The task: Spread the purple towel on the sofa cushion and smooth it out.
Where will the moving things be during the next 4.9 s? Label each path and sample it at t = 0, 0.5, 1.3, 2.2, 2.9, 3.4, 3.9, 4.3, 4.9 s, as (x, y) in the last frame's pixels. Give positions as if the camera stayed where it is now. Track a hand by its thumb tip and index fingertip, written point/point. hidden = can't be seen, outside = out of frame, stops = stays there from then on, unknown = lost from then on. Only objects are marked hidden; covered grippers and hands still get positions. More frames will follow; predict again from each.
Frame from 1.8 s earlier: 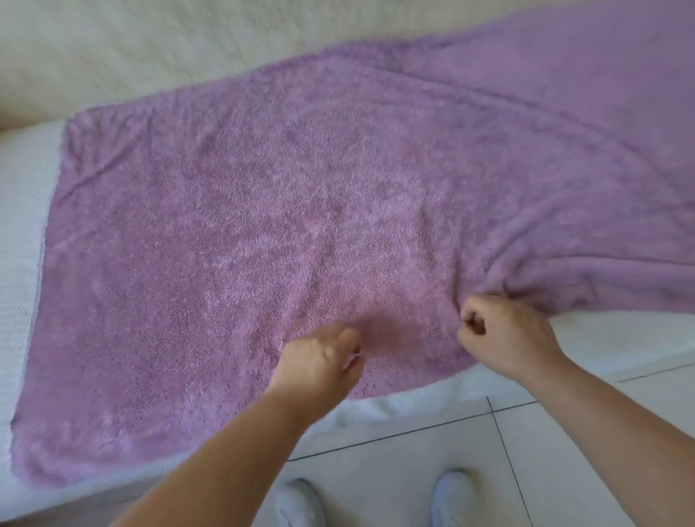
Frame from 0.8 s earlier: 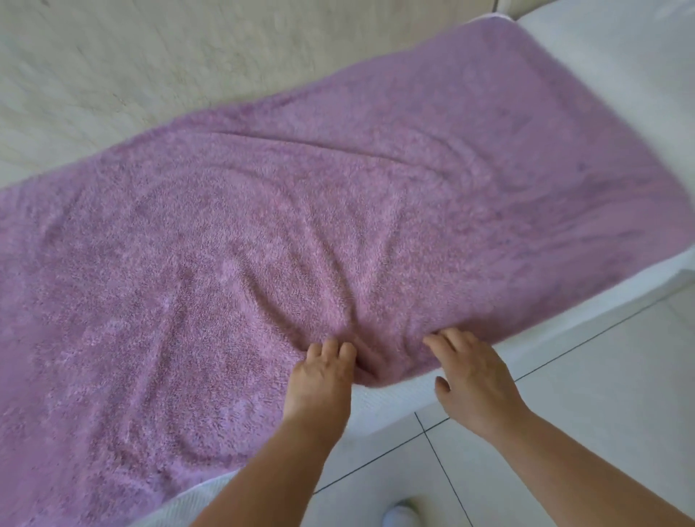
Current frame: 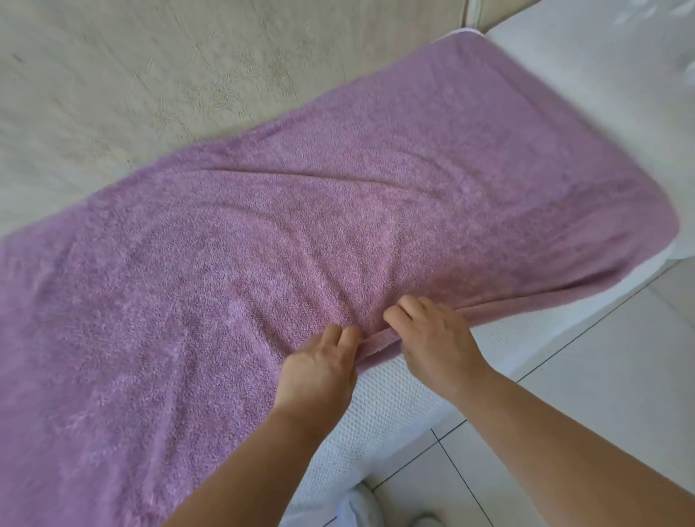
purple towel: (277, 266) (301, 277) (424, 199) (414, 182) (382, 153) (385, 126) stops
left hand: (356, 352)/(354, 341) (407, 400)/(414, 383) (561, 279)/(544, 265) (490, 212)/(456, 207) (417, 127)/(386, 110) (371, 82)/(338, 83) (368, 90)/(339, 98) stops
right hand: (421, 346)/(400, 333) (459, 363)/(447, 348) (617, 266)/(620, 273) (510, 201)/(506, 182) (426, 133)/(425, 120) (400, 77)/(402, 66) (432, 48)/(442, 40) (454, 43)/(465, 32) (441, 52)/(447, 39)

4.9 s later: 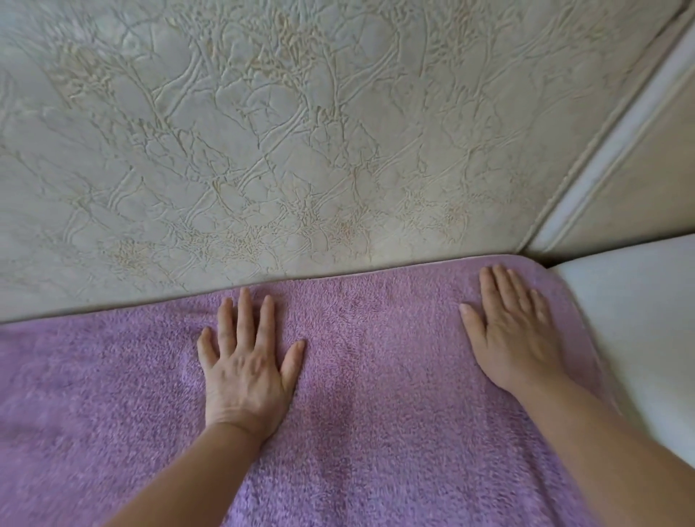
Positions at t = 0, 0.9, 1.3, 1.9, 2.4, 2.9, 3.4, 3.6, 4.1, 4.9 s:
purple towel: (315, 407) outside outside outside outside outside outside outside outside outside
left hand: (299, 338)/(263, 304) outside outside outside outside outside unknown
right hand: (471, 297)/(494, 263) outside outside outside outside outside unknown

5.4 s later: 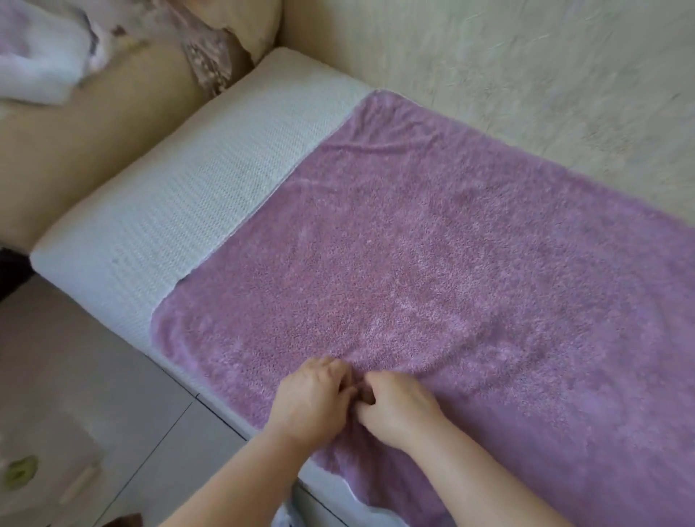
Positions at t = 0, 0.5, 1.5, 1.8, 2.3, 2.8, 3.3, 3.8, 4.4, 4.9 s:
purple towel: (467, 310) (373, 235) (331, 214) (358, 204) (376, 180) (364, 164) (365, 168) (376, 167) (432, 191) (421, 243)
left hand: (354, 380)/(343, 382) (207, 270)/(187, 256) (169, 273)/(145, 279) (240, 209)/(239, 205) (289, 175)/(278, 182) (296, 142)/(286, 151) (316, 132)/(311, 146) (312, 137)/(311, 147) (262, 177)/(255, 181) (288, 258)/(283, 219)
right hand: (352, 397)/(361, 396) (233, 240)/(247, 239) (216, 225)/(218, 233) (290, 171)/(289, 178) (319, 141)/(345, 150) (334, 89)/(350, 104) (364, 86)/(370, 100) (332, 97)/(353, 91) (299, 174)/(317, 147) (289, 256)/(301, 221)

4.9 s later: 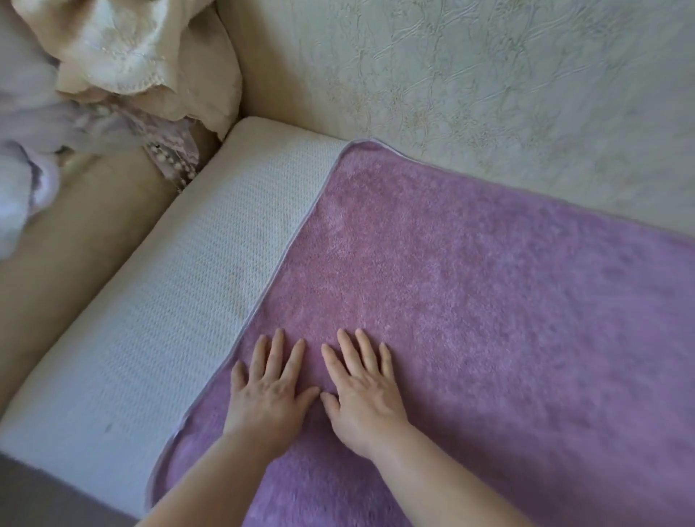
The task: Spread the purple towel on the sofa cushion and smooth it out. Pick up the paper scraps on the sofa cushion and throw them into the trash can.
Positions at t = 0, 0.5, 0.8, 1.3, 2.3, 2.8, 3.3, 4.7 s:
purple towel: (467, 342) (514, 446) (525, 482) (611, 513) outside outside stops
left hand: (317, 382)/(300, 334) (235, 479)/(188, 440) outside/(312, 482) outside outside outside outside outside
right hand: (320, 385)/(324, 335) outside/(285, 512) outside outside outside outside outside unknown

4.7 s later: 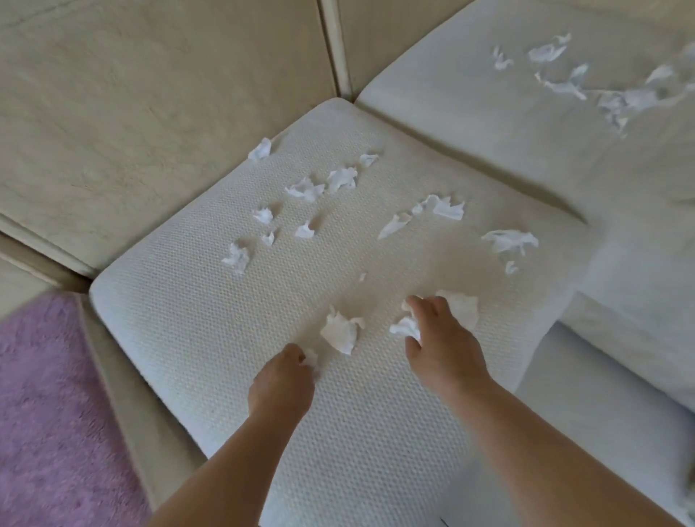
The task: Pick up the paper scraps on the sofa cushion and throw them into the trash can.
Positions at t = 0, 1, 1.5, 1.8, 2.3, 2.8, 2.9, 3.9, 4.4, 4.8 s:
small bunch of white paper scraps: (307, 358) (415, 275) (403, 222) (381, 211) (331, 211) (306, 200) (320, 190) (303, 220) (322, 201) (243, 255)
large bunch of white paper scraps: (440, 313) (522, 227) (463, 179) (446, 167) (380, 157) (350, 136) (342, 155) (282, 147) (348, 126) (286, 207)
white paper scrap: (260, 150) (260, 150) (260, 150) (260, 150) (260, 150) (260, 150) (260, 150) (289, 172) hidden hidden
left hand: (307, 353)/(301, 353) (411, 270)/(412, 282) (413, 214)/(387, 204) (382, 207)/(381, 224) (333, 213)/(329, 216) (313, 199)/(297, 197) (327, 192)/(301, 173) (294, 224)/(278, 217) (319, 195)/(317, 205) (246, 247)/(219, 246)
right hand: (405, 334)/(407, 294) (498, 244)/(502, 235) (439, 203)/(441, 187) (427, 194)/(442, 194) (379, 187)/(376, 177) (345, 165)/(353, 159) (339, 189)/(338, 169) (281, 175)/(292, 174) (347, 156)/(357, 154) (279, 233)/(263, 217)

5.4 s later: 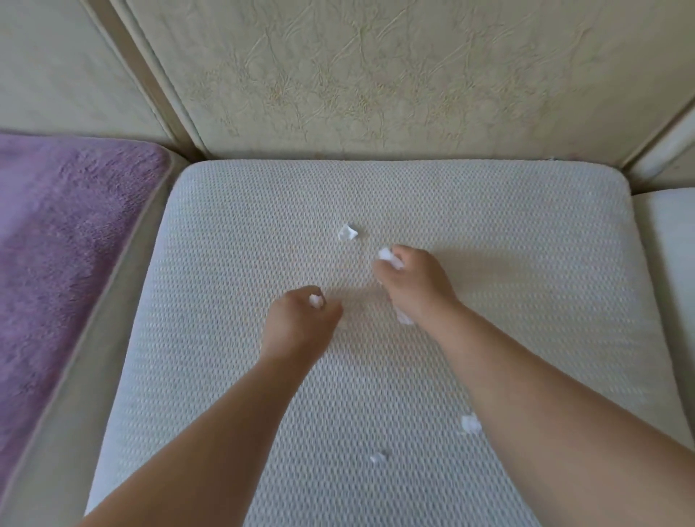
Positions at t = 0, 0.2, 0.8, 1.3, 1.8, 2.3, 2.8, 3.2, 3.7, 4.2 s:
small bunch of white paper scraps: (316, 301) (322, 303) (353, 254) (374, 478) outside outside outside hidden hidden hidden
large bunch of white paper scraps: (391, 259) (438, 300) (464, 315) (466, 449) outside outside outside hidden outside hidden
left hand: (326, 299)/(318, 321) (328, 297)/(326, 292) (357, 252)/(355, 262) (395, 462)/(382, 445) outside outside outside outside unknown
right hand: (375, 260)/(396, 279) (423, 296)/(435, 306) (446, 315)/(455, 328) (451, 437)/(463, 445) outside outside outside unknown

